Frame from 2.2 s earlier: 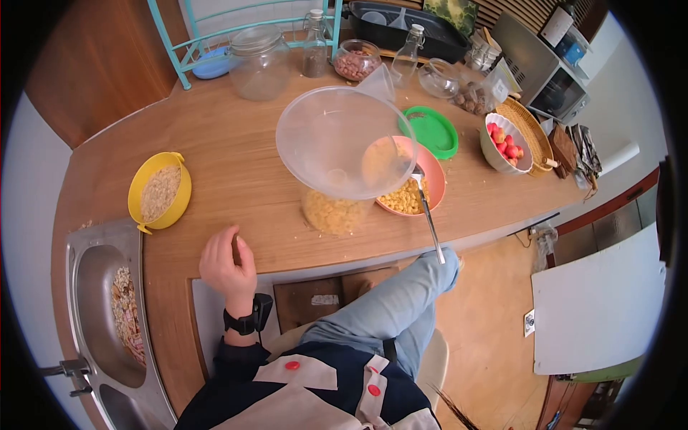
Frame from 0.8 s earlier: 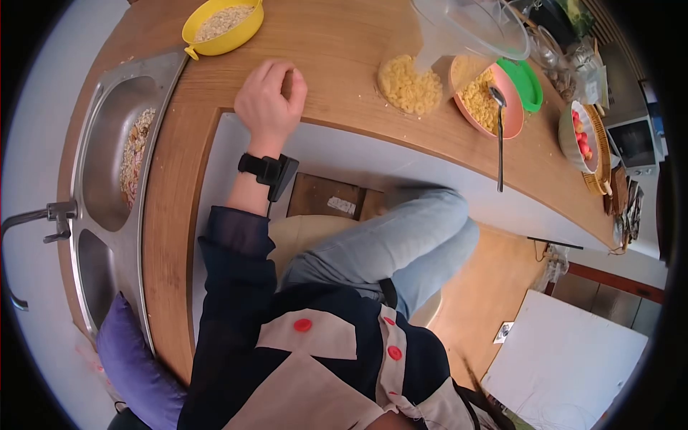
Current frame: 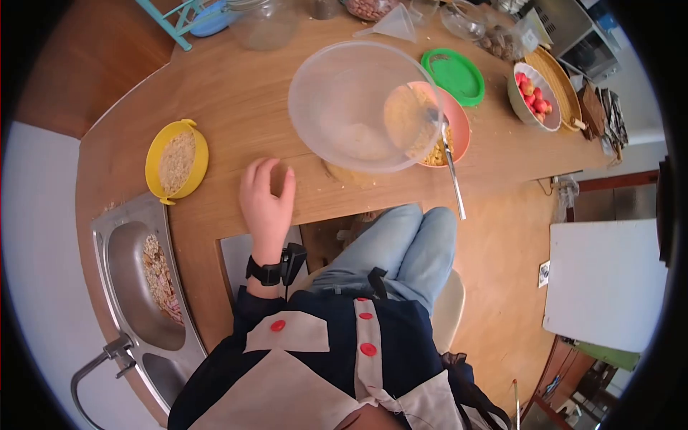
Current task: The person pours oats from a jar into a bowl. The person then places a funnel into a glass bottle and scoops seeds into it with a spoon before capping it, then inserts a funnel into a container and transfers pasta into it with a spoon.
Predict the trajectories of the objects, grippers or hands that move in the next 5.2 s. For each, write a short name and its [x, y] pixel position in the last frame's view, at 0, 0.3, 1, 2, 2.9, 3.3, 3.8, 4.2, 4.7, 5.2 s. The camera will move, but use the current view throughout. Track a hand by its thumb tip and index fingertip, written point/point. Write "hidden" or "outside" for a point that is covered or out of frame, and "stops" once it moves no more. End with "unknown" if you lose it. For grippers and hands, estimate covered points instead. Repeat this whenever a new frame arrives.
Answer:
left hand: [287, 170]/[276, 162] [287, 160]/[280, 156] [285, 162]/[276, 157] [288, 158]/[273, 149] [300, 158]/[289, 137] [304, 155]/[290, 136] [308, 157]/[293, 136] [306, 164]/[293, 138] [313, 157]/[292, 134] [311, 157]/[294, 135]

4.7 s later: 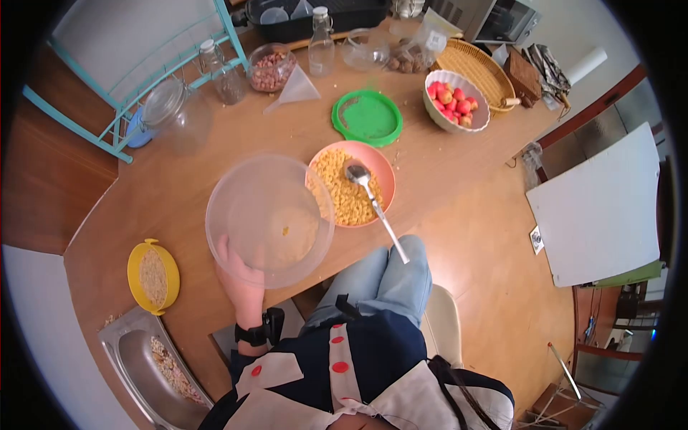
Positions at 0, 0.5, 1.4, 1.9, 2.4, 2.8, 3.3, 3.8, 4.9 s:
left hand: [258, 249]/[235, 234] [257, 249]/[237, 234] [165, 305]/[144, 286] [176, 411]/[153, 410] [174, 375]/[155, 372] [198, 304]/[191, 279] [157, 352]/[143, 315] [242, 387]/[194, 307] outside/[63, 349]
right hand: [439, 329]/[436, 333] [449, 297]/[445, 304] [441, 375]/[436, 382] [443, 371]/[446, 373] [382, 402]/[379, 401] [399, 398]/[399, 398] [408, 388]/[407, 390] unknown

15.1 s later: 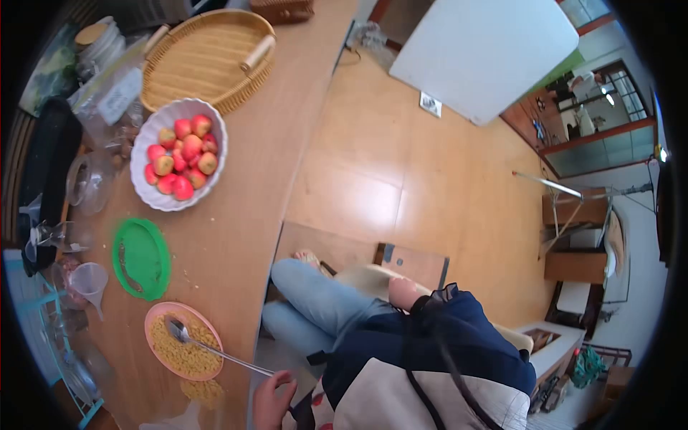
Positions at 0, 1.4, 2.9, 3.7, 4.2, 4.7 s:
cream padded chair: [376, 282] [342, 324] [337, 324] [319, 359] [316, 361] [318, 369]
left hand: [293, 387]/[288, 377] [325, 390]/[320, 398] [318, 380]/[315, 388] [318, 388]/[313, 391] stops
right hand: [394, 294]/[396, 286] [373, 279]/[379, 266] [367, 275]/[375, 264] [369, 262]/[373, 257] [363, 258]/[367, 252] [362, 256]/[366, 251]

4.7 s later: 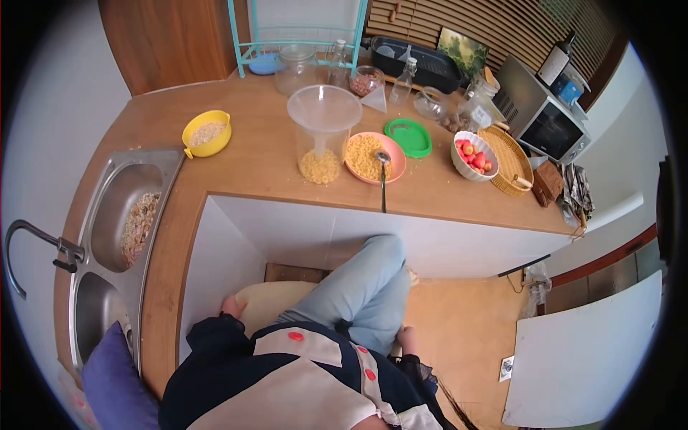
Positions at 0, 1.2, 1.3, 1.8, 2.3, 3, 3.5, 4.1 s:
long metal spoon: [384, 180] [384, 180] [384, 180] [381, 171] [392, 161] [391, 165] [409, 174] [405, 177]
cream padded chair: [277, 303] [282, 248] stops
left hand: [247, 302]/[239, 299] [284, 190]/[266, 174] [306, 171]/[280, 140] [336, 157]/[297, 121] [329, 157]/[292, 123] stops
right hand: [397, 330]/[400, 334] [408, 219]/[419, 206] [393, 211]/[407, 191] [378, 193]/[382, 181] [397, 178]/[396, 169] [405, 181]/[403, 174] [421, 180]/[414, 178] [425, 177]/[415, 177]

